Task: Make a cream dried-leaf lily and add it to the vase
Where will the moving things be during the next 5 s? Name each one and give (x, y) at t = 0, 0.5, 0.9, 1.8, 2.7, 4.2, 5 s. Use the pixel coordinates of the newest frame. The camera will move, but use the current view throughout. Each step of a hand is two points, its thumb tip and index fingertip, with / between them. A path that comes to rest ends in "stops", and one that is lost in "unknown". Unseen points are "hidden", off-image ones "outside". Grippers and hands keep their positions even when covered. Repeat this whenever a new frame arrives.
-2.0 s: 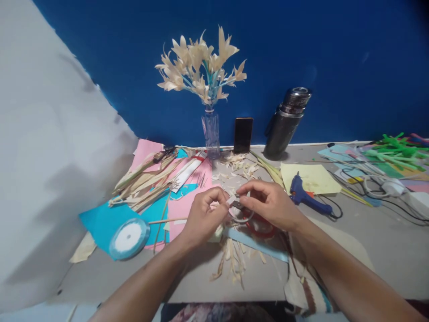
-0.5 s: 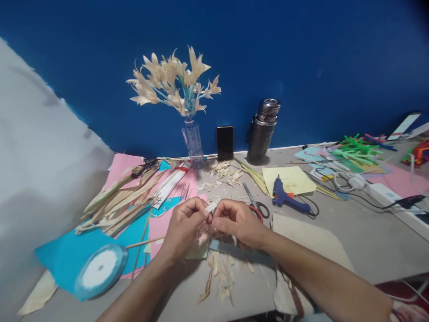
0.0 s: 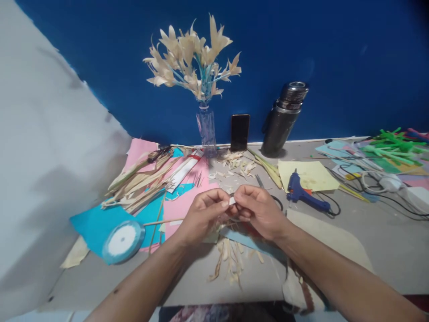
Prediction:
small white double-sided tape strip: (232, 201) (231, 200) (231, 201) (230, 205) (228, 206) (231, 210) (232, 211)
right hand: (235, 193)/(240, 204) (231, 194)/(237, 205) (231, 194)/(237, 205) (228, 198)/(236, 208) (227, 199)/(233, 208) (236, 206)/(236, 212) (238, 208)/(237, 214)

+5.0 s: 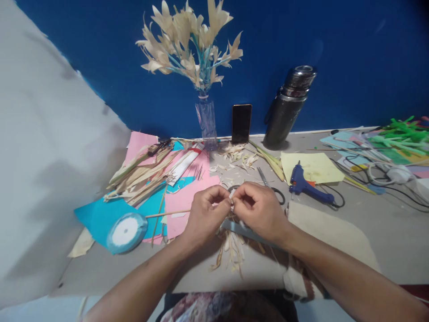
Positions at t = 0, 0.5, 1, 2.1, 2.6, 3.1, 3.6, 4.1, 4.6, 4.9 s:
small white double-sided tape strip: (232, 203) (232, 195) (234, 194) (232, 196) (232, 196) (231, 200) (230, 202) (229, 198) (230, 196) (229, 194)
left hand: (229, 203)/(231, 205) (233, 194)/(231, 199) (235, 197)/(234, 202) (231, 199)/(234, 202) (230, 200)/(234, 203) (228, 201)/(230, 207) (228, 205)/(229, 210) (231, 200)/(228, 204) (225, 205)/(227, 206) (223, 202)/(223, 203)
right hand: (239, 201)/(237, 206) (236, 194)/(234, 201) (240, 197)/(240, 203) (239, 196)/(237, 201) (239, 197)/(237, 201) (237, 199)/(237, 204) (236, 202)/(235, 206) (234, 193)/(233, 204) (238, 195)/(240, 198) (239, 190)/(243, 194)

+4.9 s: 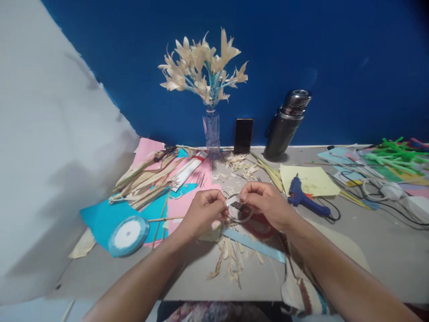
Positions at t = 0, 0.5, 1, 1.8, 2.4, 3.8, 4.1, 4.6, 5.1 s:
small white double-sided tape strip: (232, 200) (231, 200) (231, 201) (197, 209) (180, 217) stops
cream dried-leaf lily flower: hidden hidden hidden hidden hidden (249, 175) (245, 166) (270, 186) (283, 182)
left hand: (226, 208)/(225, 209) (229, 207)/(224, 208) (226, 208)/(224, 208) (196, 210)/(190, 219) (241, 182)/(234, 189) (256, 179)/(246, 178) (255, 174)/(250, 177) (270, 186)/(255, 181) (274, 181)/(265, 175)
right hand: (241, 198)/(244, 201) (245, 199)/(246, 201) (245, 199)/(248, 199) (269, 174)/(275, 177) (288, 159)/(294, 164) (273, 168)/(276, 173) (269, 169)/(272, 174) (272, 176)/(275, 180) (280, 181)/(285, 179)

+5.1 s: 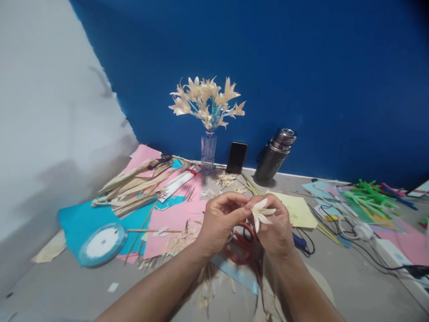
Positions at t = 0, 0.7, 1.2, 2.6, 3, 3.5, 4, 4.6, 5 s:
cream dried-leaf lily flower: (260, 213) (259, 209) (258, 208) (241, 195) (248, 193) (247, 196) (247, 195) (243, 194) (242, 198)
left hand: (253, 211)/(246, 203) (252, 211)/(250, 202) (253, 209)/(251, 204) (237, 200)/(237, 201) (240, 205)/(250, 199) (246, 204)/(239, 206) (247, 205)/(243, 208) (244, 201)/(242, 203) (241, 206)/(251, 206)
right hand: (257, 212)/(262, 211) (257, 211)/(263, 211) (255, 211)/(260, 211) (240, 203)/(241, 202) (246, 200)/(247, 199) (244, 206)/(245, 206) (245, 206)/(246, 207) (245, 204)/(243, 205) (245, 207)/(242, 206)

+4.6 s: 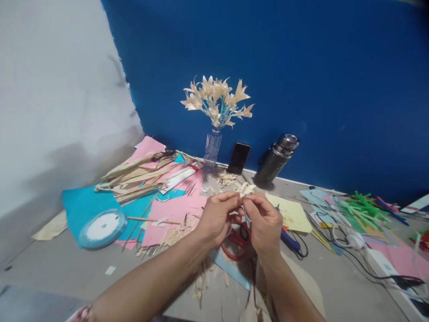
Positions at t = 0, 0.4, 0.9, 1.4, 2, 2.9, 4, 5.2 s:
cream dried-leaf lily flower: (245, 191) (244, 194) (249, 195) (250, 193) (242, 190) (232, 183) (224, 198) (228, 196)
left hand: (247, 197)/(244, 200) (242, 202)/(252, 202) (243, 203)/(245, 208) (250, 202)/(248, 202) (237, 195)/(242, 194) (232, 187)/(230, 189) (225, 201)/(220, 205) (233, 205)/(233, 201)
right hand: (246, 200)/(244, 201) (246, 203)/(243, 202) (248, 203)/(248, 207) (250, 198)/(249, 204) (241, 204)/(237, 194) (238, 207)/(236, 192) (229, 205)/(227, 205) (227, 204)/(229, 211)

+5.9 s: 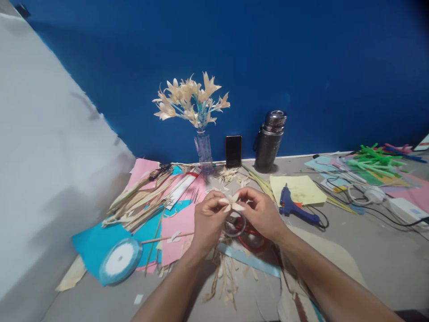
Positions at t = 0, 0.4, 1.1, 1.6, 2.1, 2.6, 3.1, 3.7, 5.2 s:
cream dried-leaf lily flower: (233, 203) (237, 210) (242, 211) (244, 206) (248, 196) (240, 201) (238, 198) (236, 198) (240, 205)
left hand: (234, 205)/(233, 210) (233, 206)/(238, 213) (235, 211)/(241, 218) (242, 216)/(248, 199) (233, 200)/(236, 190) (240, 203)/(235, 207) (236, 201)/(232, 205) (237, 204)/(235, 205) (245, 208)/(241, 206)
right hand: (238, 202)/(234, 200) (240, 196)/(245, 209) (242, 197)/(245, 205) (245, 193)/(249, 201) (250, 188)/(252, 193) (245, 187)/(246, 197) (241, 194)/(246, 201) (244, 189)/(248, 199) (242, 190)/(246, 198)

